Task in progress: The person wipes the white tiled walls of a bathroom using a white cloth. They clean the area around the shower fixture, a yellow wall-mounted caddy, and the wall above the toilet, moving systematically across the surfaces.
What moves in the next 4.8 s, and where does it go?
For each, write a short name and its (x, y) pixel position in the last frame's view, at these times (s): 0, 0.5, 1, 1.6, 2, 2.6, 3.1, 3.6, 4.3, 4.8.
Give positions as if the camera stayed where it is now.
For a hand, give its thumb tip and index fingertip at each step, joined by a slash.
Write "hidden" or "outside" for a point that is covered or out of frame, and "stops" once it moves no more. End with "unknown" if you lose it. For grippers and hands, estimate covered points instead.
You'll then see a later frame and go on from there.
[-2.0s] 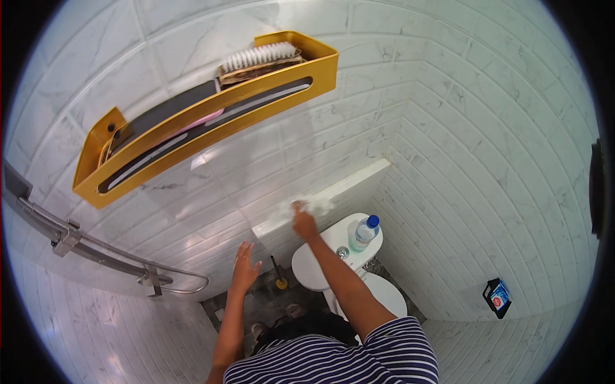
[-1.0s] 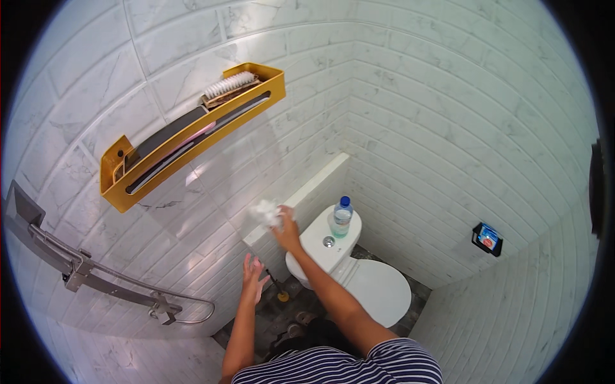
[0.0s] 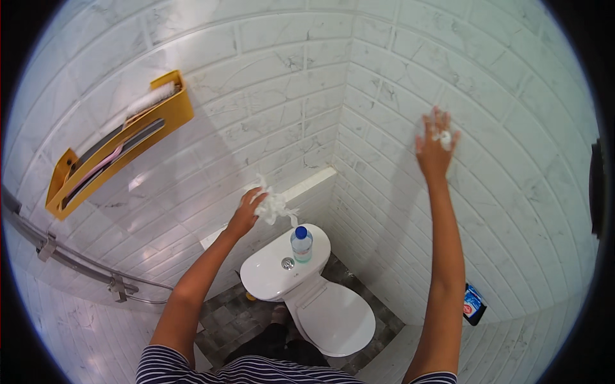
white cleaning cloth: (272, 204) (326, 183) (304, 138) (310, 122) (332, 48) (331, 64) (321, 173) (362, 65) (521, 150) (354, 88)
left hand: (257, 215)/(267, 195) (322, 185)/(328, 176) (300, 146)/(309, 140) (309, 137)/(317, 125) (332, 68)/(339, 55) (336, 85)/(345, 77) (312, 181)/(321, 177) (361, 65)/(348, 46) (514, 171)/(530, 153) (362, 85)/(346, 76)
right hand: (419, 138)/(426, 117) (427, 144)/(429, 120) (427, 141)/(428, 118) (423, 139)/(425, 116) (423, 141)/(425, 118) (425, 140)/(427, 119) (423, 141)/(425, 119) (543, 145)/(556, 125) unknown

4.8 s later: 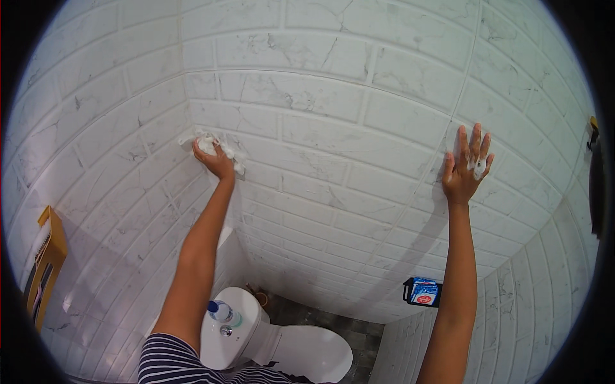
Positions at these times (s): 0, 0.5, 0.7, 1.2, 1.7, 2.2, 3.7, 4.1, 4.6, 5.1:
white cleaning cloth: (211, 148) (399, 200) (338, 196) (231, 191) (333, 236) (249, 230) (360, 202) (325, 244) (406, 181) (283, 88)
left hand: (218, 142)/(200, 139) (396, 217)/(408, 207) (341, 211)/(347, 200) (229, 187)/(220, 194) (333, 239)/(316, 226) (244, 228)/(238, 232) (374, 220)/(370, 206) (329, 254)/(334, 248) (409, 196)/(418, 193) (295, 90)/(284, 71)

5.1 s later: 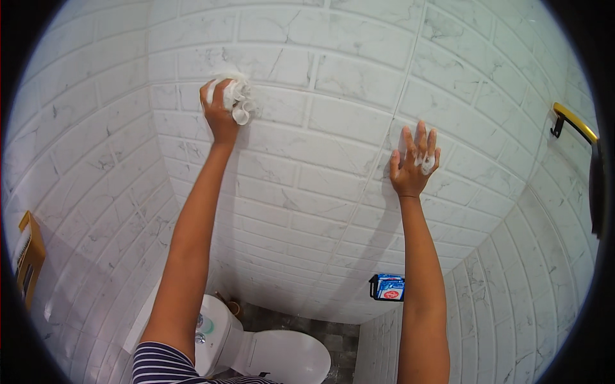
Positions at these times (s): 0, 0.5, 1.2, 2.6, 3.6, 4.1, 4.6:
white cleaning cloth: (234, 97) (371, 148) (172, 132) (319, 169) (235, 211) (304, 235) (195, 226)
left hand: (244, 99)/(234, 81) (360, 157)/(375, 149) (184, 126)/(163, 131) (326, 180)/(325, 164) (246, 212)/(226, 214) (308, 244)/(311, 233) (203, 222)/(192, 231)

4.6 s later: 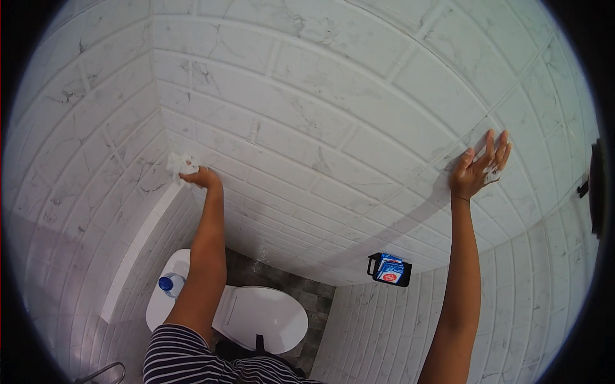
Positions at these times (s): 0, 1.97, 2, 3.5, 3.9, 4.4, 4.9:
white cleaning cloth: (184, 166) (396, 54) (409, 68) (515, 179) (483, 125) (530, 211) (435, 182)
left hand: (194, 162)/(179, 172) (399, 75)/(380, 26) (412, 96)/(411, 50) (413, 108)/(448, 83) (415, 98)/(445, 80) (415, 107)/(444, 102) (391, 134)/(429, 136)
right hand: (475, 147)/(491, 129) (462, 141)/(481, 124) (461, 140)/(480, 122) (503, 164)/(515, 172) (460, 132)/(488, 124) (527, 203)/(530, 213) (426, 185)/(444, 178)

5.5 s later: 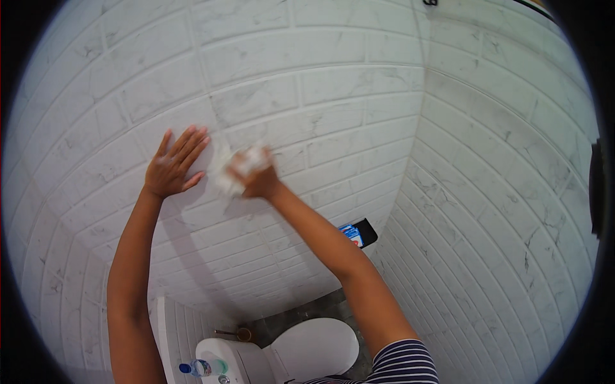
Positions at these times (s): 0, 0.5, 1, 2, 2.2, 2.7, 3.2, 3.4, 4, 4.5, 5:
white cleaning cloth: (236, 167) (421, 107) (259, 98) (330, 157) (403, 134) (279, 208) (396, 160) (326, 179) (405, 163) (268, 229) (395, 190)
left hand: (201, 174)/(206, 139) (197, 178)/(213, 150) (191, 179)/(206, 152) (199, 190)/(218, 168) (204, 189)/(222, 167) (200, 184)/(219, 166) (211, 187)/(222, 163) (209, 187)/(224, 173) (211, 185)/(228, 175) (208, 186)/(226, 175) (213, 185)/(231, 174)
right hand: (238, 180)/(237, 163) (412, 99)/(421, 107) (261, 122)/(259, 86) (319, 162)/(331, 146) (406, 134)/(409, 140) (279, 207)/(287, 195) (390, 156)/(399, 160) (305, 189)/(324, 180) (400, 160)/(407, 163) (264, 237)/(271, 227) (389, 184)/(395, 190)

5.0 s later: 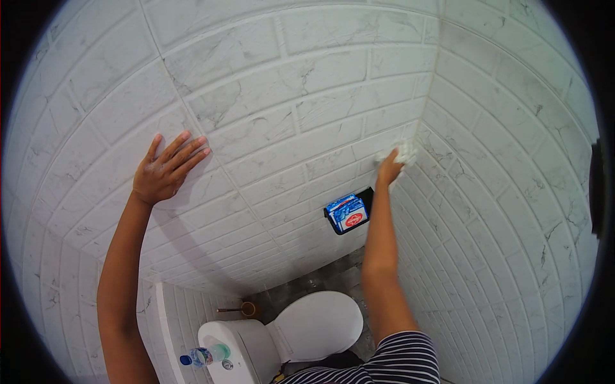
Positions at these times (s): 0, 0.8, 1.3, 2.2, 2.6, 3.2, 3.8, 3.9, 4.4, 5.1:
white cleaning cloth: (402, 156) (384, 166) (335, 190) (388, 120) (209, 94) (393, 51) (426, 39) (430, 65) (236, 158) (323, 144)
left hand: (187, 162)/(206, 147) (188, 161)/(207, 147) (180, 165)/(201, 149) (186, 163)/(207, 148) (187, 166)/(197, 142) (189, 165)/(200, 142) (190, 164)/(201, 141) (190, 165)/(200, 141) (186, 165)/(190, 141) (186, 165)/(198, 140)
right hand: (395, 149)/(402, 156) (379, 167)/(390, 169) (341, 180)/(351, 179) (381, 114)/(395, 116) (210, 114)/(201, 78) (365, 61)/(397, 55) (408, 44)/(424, 42) (419, 58)/(431, 61) (243, 166)/(230, 155) (313, 154)/(329, 140)

